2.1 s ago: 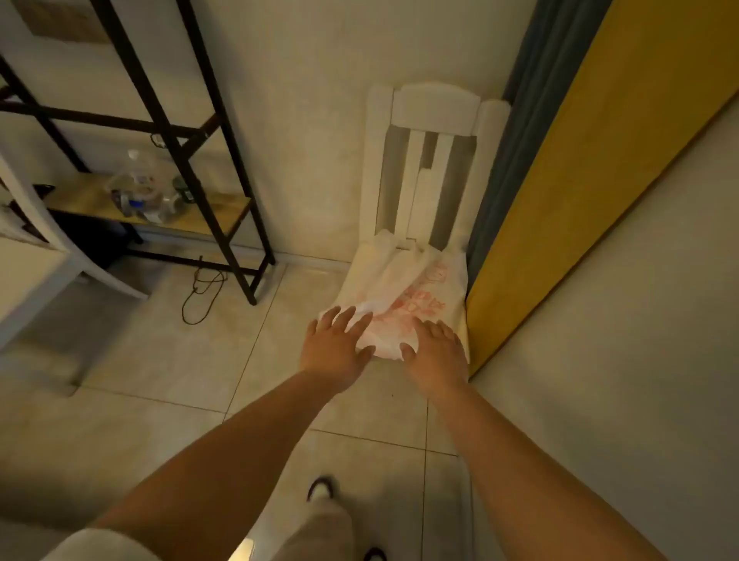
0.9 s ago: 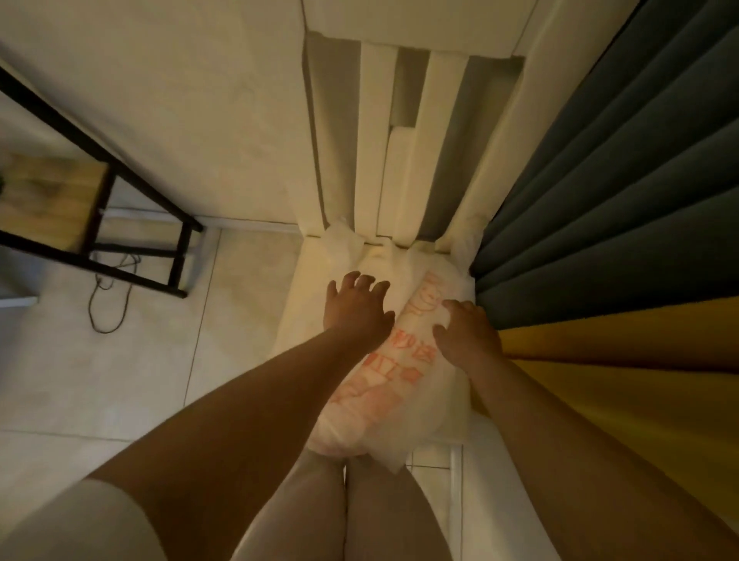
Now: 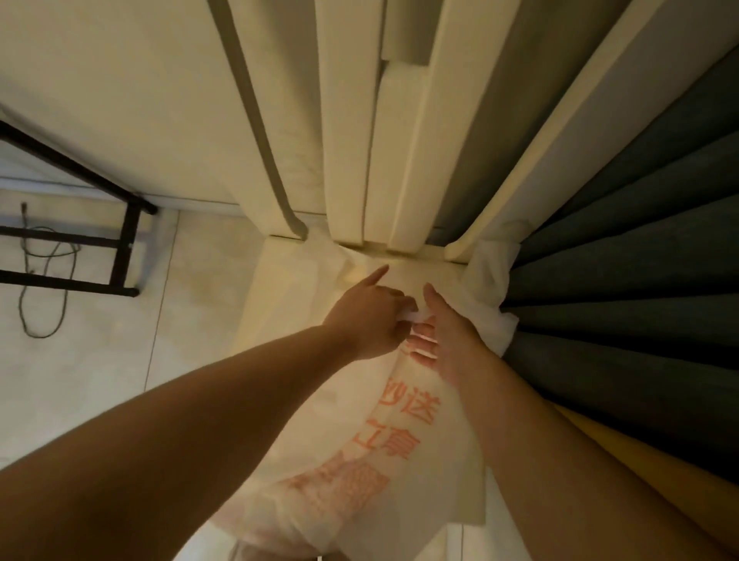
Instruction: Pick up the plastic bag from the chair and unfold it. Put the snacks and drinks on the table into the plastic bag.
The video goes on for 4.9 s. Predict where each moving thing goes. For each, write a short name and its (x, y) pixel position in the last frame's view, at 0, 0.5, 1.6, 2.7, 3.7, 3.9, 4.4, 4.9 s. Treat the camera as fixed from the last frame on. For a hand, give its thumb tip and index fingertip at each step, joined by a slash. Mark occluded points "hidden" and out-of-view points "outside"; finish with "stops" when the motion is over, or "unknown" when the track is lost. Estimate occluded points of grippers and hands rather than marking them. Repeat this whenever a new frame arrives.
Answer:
white plastic bag with red print: (369, 411) (386, 421) outside outside hidden hidden outside outside
left hand: (411, 315)/(420, 311) (331, 410)/(360, 429) unknown
right hand: (421, 291)/(408, 313) (409, 307)/(400, 297) unknown

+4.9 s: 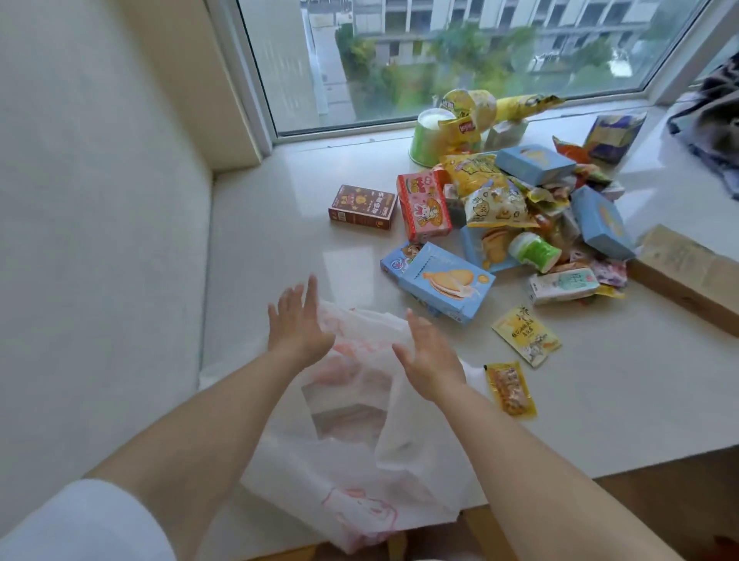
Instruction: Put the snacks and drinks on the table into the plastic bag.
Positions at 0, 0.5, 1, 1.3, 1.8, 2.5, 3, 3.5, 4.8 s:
white plastic bag with red print: (352, 416) (286, 399) stops
pale yellow tea sachet: (527, 335) (527, 335) (519, 331) (533, 344) (605, 265) (558, 264) (575, 278) (614, 276) (612, 267)
orange snack packet with yellow edges: (509, 389) (509, 389) (515, 396) (509, 392) (546, 267) (547, 235) hidden hidden (586, 247)
small green and white bottle: (535, 251) (535, 251) (535, 251) (535, 251) (535, 251) (521, 257) (511, 262) hidden (516, 286)
yellow popcorn bag: (487, 191) (487, 191) (487, 191) (487, 191) (487, 191) (487, 191) (487, 191) (484, 192) (476, 207)
left hand: (322, 324)/(307, 275) (500, 336)/(501, 315) (512, 387)/(501, 360) (505, 381)/(494, 376) (536, 254)/(524, 267) (544, 236)/(529, 239) (561, 241)/(547, 242) (550, 243)/(534, 240) (575, 250)/(559, 249)
right hand: (396, 340)/(410, 308) (554, 354)/(547, 344) (521, 335)/(535, 312) (533, 349)/(543, 343) (609, 268)/(617, 269) (560, 266)/(553, 260) (577, 284)/(573, 262) (625, 277)/(614, 263) (611, 269)/(605, 259)

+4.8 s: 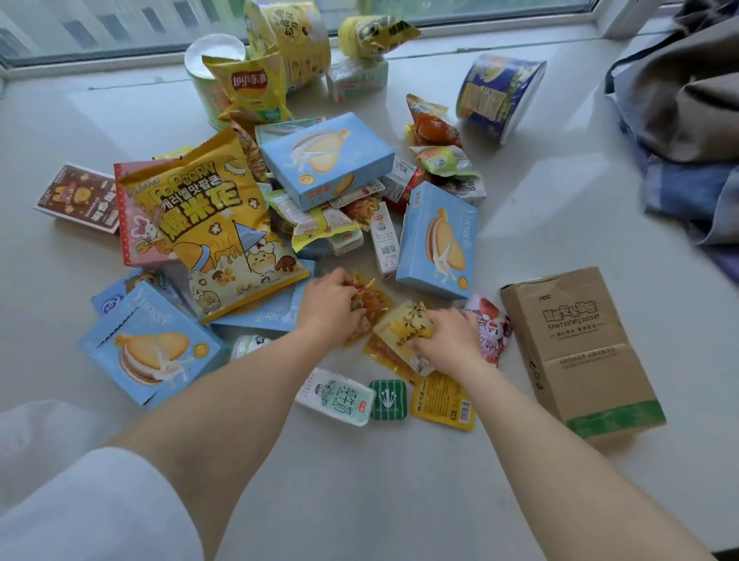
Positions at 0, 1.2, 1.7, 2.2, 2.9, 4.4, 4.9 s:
pale yellow tea sachet: (406, 333) outside outside outside outside stops
orange snack packet with yellow edges: (365, 307) outside outside outside outside stops
pink and purple snack pouch: (490, 327) (490, 327) (490, 327) (490, 327) (490, 327) (473, 337) (431, 391)
flat yellow snack packet: (445, 401) (445, 401) (445, 401) (445, 401) (445, 401) (445, 401) (442, 426)
small orange snack stick packet: (387, 356) (387, 356) (387, 356) (387, 356) (387, 356) (399, 356) (380, 331)
left hand: (366, 300)/(355, 293) outside outside outside (147, 480)/(160, 436) (397, 347)/(383, 335) (373, 309)/(350, 298)
right hand: (407, 335)/(417, 310) outside outside outside (244, 473)/(252, 448) (476, 346)/(509, 294) (448, 391)/(442, 364)

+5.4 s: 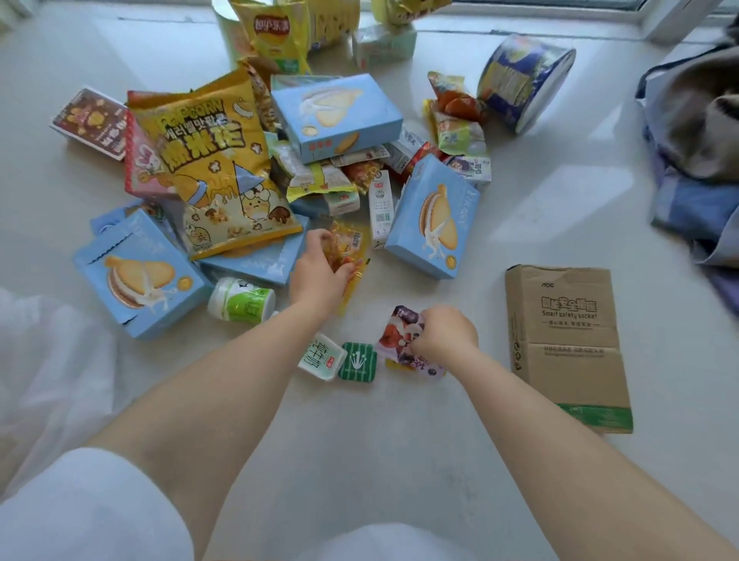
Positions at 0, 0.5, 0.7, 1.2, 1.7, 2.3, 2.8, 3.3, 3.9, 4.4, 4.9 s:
pink and purple snack pouch: (406, 339) (382, 169) (367, 150) (373, 180) (431, 242) (194, 405) outside outside outside hidden hidden
flat yellow snack packet: (398, 362) (376, 298) (367, 273) (346, 210) (392, 252) (201, 374) outside outside outside outside outside
small orange snack stick packet: (352, 272) (316, 176) (323, 176) (319, 201) (338, 236) (142, 406) outside outside hidden hidden hidden
small orange snack packet: (341, 246) (303, 157) (307, 160) (302, 184) (321, 217) (116, 398) outside outside hidden hidden hidden
yellow-green snack packet: (318, 182) (302, 178) (296, 177) (281, 173) (337, 205) (113, 360) outside outside outside outside outside
left hand: (351, 262)/(330, 238) (306, 144)/(301, 155) (316, 146)/(312, 155) (319, 175)/(318, 179) (336, 206)/(285, 183) (120, 383)/(101, 390) outside outside outside outside (190, 297)/(182, 259)
right hand: (422, 343)/(428, 341) (370, 173)/(380, 180) (361, 161)/(367, 159) (368, 186)/(372, 181) (415, 234)/(432, 226) (226, 354)/(230, 335) outside outside outside outside (254, 258)/(269, 274)

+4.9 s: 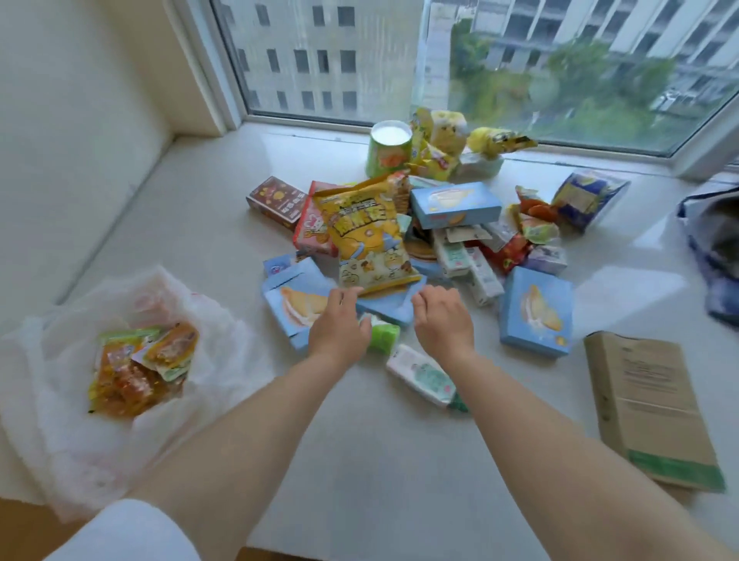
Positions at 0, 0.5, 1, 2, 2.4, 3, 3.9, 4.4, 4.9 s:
tan snack sachet: (466, 234) (466, 234) (455, 235) (471, 220) (464, 226) (465, 232) (421, 294) (190, 328) (131, 319)
red and silver snack packet: (503, 245) (503, 245) (503, 245) (503, 245) (471, 220) (471, 233) (431, 302) (210, 346) (144, 314)
bunch of orange and dark snack packets: (420, 246) (420, 246) (429, 236) (445, 214) (428, 189) (440, 193) (385, 282) (74, 363) (31, 363)
light blue biscuit box: (455, 205) (455, 205) (455, 205) (489, 193) stops
left hand: (369, 315)/(363, 289) (436, 264)/(425, 247) (420, 220)/(413, 210) (436, 218)/(430, 222) (425, 198)/(410, 192) (438, 205)/(422, 204) (388, 290)/(361, 268) (150, 341)/(125, 320) (99, 356)/(71, 342)
right hand: (423, 292)/(425, 306) (498, 281)/(495, 271) (472, 248)/(464, 229) (473, 223)/(474, 232) (472, 225)/(473, 219) (471, 236)/(486, 210) (416, 303)/(442, 278) (174, 344)/(216, 317) (114, 330)/(155, 302)

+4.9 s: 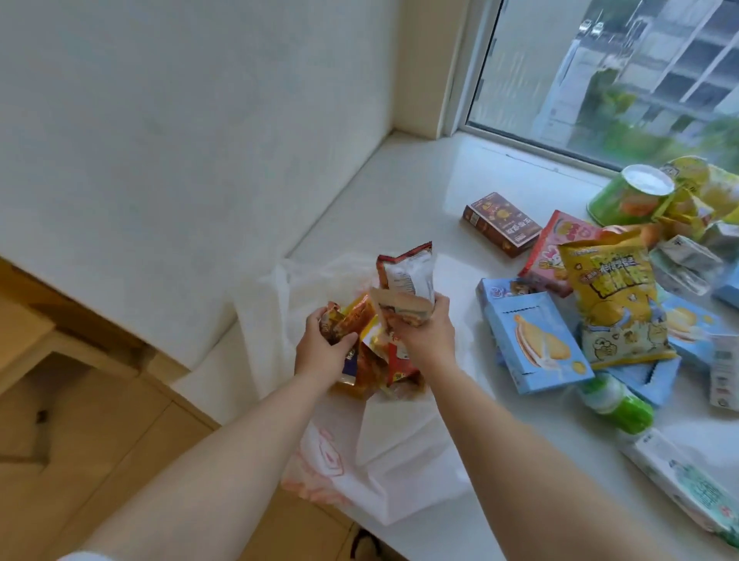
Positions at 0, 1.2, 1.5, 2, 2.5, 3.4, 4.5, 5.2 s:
white plastic bag with red print: (358, 399) (385, 399) (381, 406) (370, 412) (371, 420) (394, 430) (277, 333) (277, 333)
tan snack sachet: (401, 305) (363, 347) (377, 315) (415, 326) (419, 329) (355, 436) hidden hidden
red and silver snack packet: (405, 303) (361, 325) (377, 304) (416, 343) (419, 335) (368, 455) (458, 473) hidden
bunch of orange and dark snack packets: (349, 327) (353, 352) (353, 352) (353, 352) (353, 352) (353, 352) (353, 352) hidden
left hand: (354, 330)/(326, 306) (324, 440)/(332, 430) (308, 475)/(325, 469) (388, 421)/(358, 354) outside/(490, 555) (310, 475)/(308, 471) (738, 457)/(726, 446) outside
right hand: (389, 312)/(422, 295) (355, 354)/(383, 313) (361, 321)/(395, 296) (405, 334)/(445, 309) (398, 338)/(438, 305) (358, 441)/(373, 387) outside outside

